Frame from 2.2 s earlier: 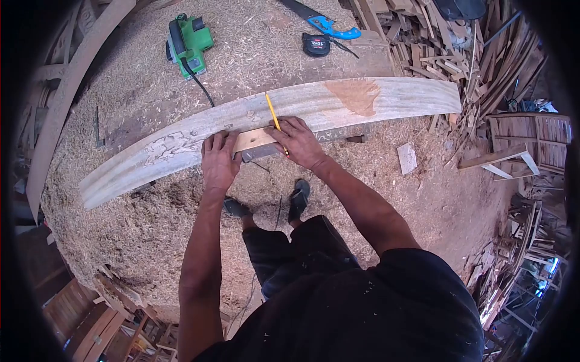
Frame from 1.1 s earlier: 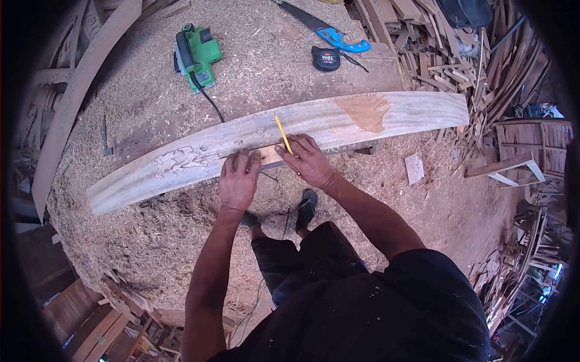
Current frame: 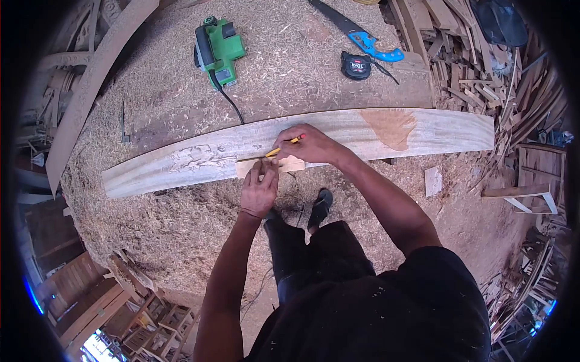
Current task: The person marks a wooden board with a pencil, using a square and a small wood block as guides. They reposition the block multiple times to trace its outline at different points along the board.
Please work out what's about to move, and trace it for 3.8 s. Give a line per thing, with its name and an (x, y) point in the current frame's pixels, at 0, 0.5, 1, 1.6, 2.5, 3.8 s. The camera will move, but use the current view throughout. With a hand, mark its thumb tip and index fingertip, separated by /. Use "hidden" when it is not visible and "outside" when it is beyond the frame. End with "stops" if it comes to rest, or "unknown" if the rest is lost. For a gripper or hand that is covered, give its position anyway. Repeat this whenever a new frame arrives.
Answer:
yellow pencil: (282, 147) (298, 148) (301, 152) (300, 151) (290, 146) (413, 139)
small wood block: (270, 166) (272, 165) (275, 165) (269, 165) (269, 165) (386, 150)
left hand: (271, 179)/(275, 159) (269, 177)/(275, 159) (269, 177)/(274, 160) (285, 176)/(287, 159) (286, 176)/(287, 159) (371, 162)/(379, 136)
right hand: (281, 147)/(279, 147) (303, 175)/(299, 162) (303, 173)/(300, 163) (303, 173)/(297, 161) (290, 149)/(289, 144) (403, 160)/(404, 144)

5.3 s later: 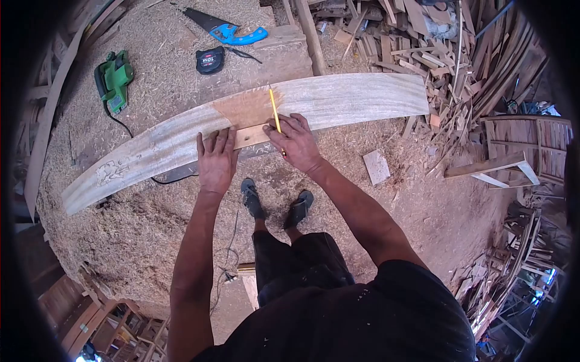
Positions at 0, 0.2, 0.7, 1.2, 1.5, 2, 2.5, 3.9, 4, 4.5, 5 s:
yellow pencil: (277, 120) (277, 120) (276, 121) (276, 121) (279, 115) (243, 118) (237, 116) (377, 96) (377, 96) (281, 105) (284, 104)
small wood block: (246, 137) (246, 136) (245, 137) (241, 138) (237, 138) (235, 140) (235, 141) (233, 182) (229, 169) (253, 124) (257, 125)
long curved wooden board: (190, 133) (190, 133) (190, 133) (190, 133) (190, 133) (190, 133) (190, 133) (152, 143) (149, 144) stops
left hand: (236, 151)/(233, 127) (236, 150)/(233, 127) (236, 150)/(233, 125) (239, 152)/(243, 130) (243, 155)/(242, 132) (244, 154)/(242, 133) (246, 154)/(242, 133) (232, 192)/(230, 179) (230, 177)/(229, 163) (246, 138)/(248, 118) (244, 141)/(247, 118)
right hand: (275, 142)/(267, 129) (275, 142)/(267, 128) (276, 142)/(267, 128) (279, 144)/(267, 128) (273, 141)/(265, 121) (246, 118)/(243, 117) (243, 116)/(238, 117) (361, 94)/(366, 95) (356, 93)/(365, 90) (278, 134)/(270, 118) (283, 131)/(274, 117)

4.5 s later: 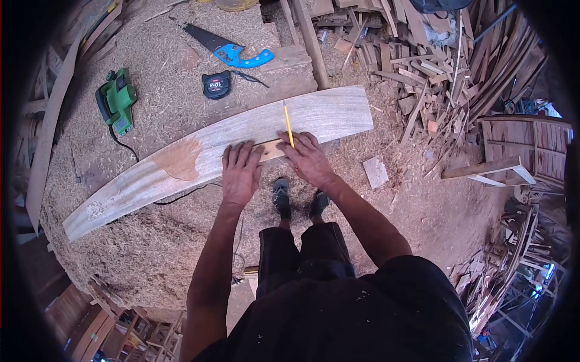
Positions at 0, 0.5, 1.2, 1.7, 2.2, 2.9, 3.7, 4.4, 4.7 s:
yellow pencil: (290, 133) (292, 132) (293, 132) (292, 133) (292, 132) (272, 132) (407, 119) (370, 109) (368, 109)
small wood block: (265, 152) (268, 152) (270, 150) (268, 151) (256, 155) (256, 155) (276, 145) (356, 127) (353, 127)
left hand: (259, 165)/(260, 146) (256, 167)/(259, 146) (258, 167)/(260, 148) (261, 165)/(259, 149) (267, 163)/(266, 147) (271, 167)/(268, 151) (270, 162)/(279, 139) (346, 139)/(355, 118) (348, 140)/(355, 117)
right hand: (288, 160)/(281, 146) (292, 157)/(284, 145) (292, 158)/(284, 144) (293, 157)/(283, 144) (290, 159)/(282, 143) (277, 130)/(274, 130) (402, 122)/(396, 116) (372, 133)/(367, 115) (369, 131)/(364, 115)

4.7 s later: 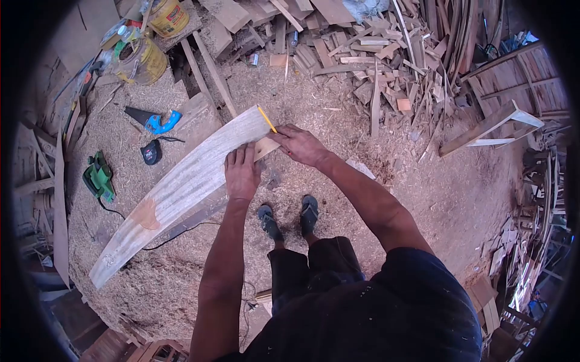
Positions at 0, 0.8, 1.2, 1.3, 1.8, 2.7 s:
yellow pencil: (271, 125) (272, 126) (273, 126) (271, 120) (255, 128) (293, 118)
small wood block: (258, 150) (256, 151) (250, 154) stops
left hand: (257, 165)/(252, 141) (260, 162)/(255, 145) (264, 163)/(259, 148) (264, 163)/(259, 149) (265, 163)/(259, 151) (259, 162)/(255, 146)
right hand: (281, 147)/(268, 133) (281, 150)/(269, 132) (283, 146)/(269, 130) (283, 138)/(270, 124) (255, 125)/(256, 129) (299, 117)/(294, 117)

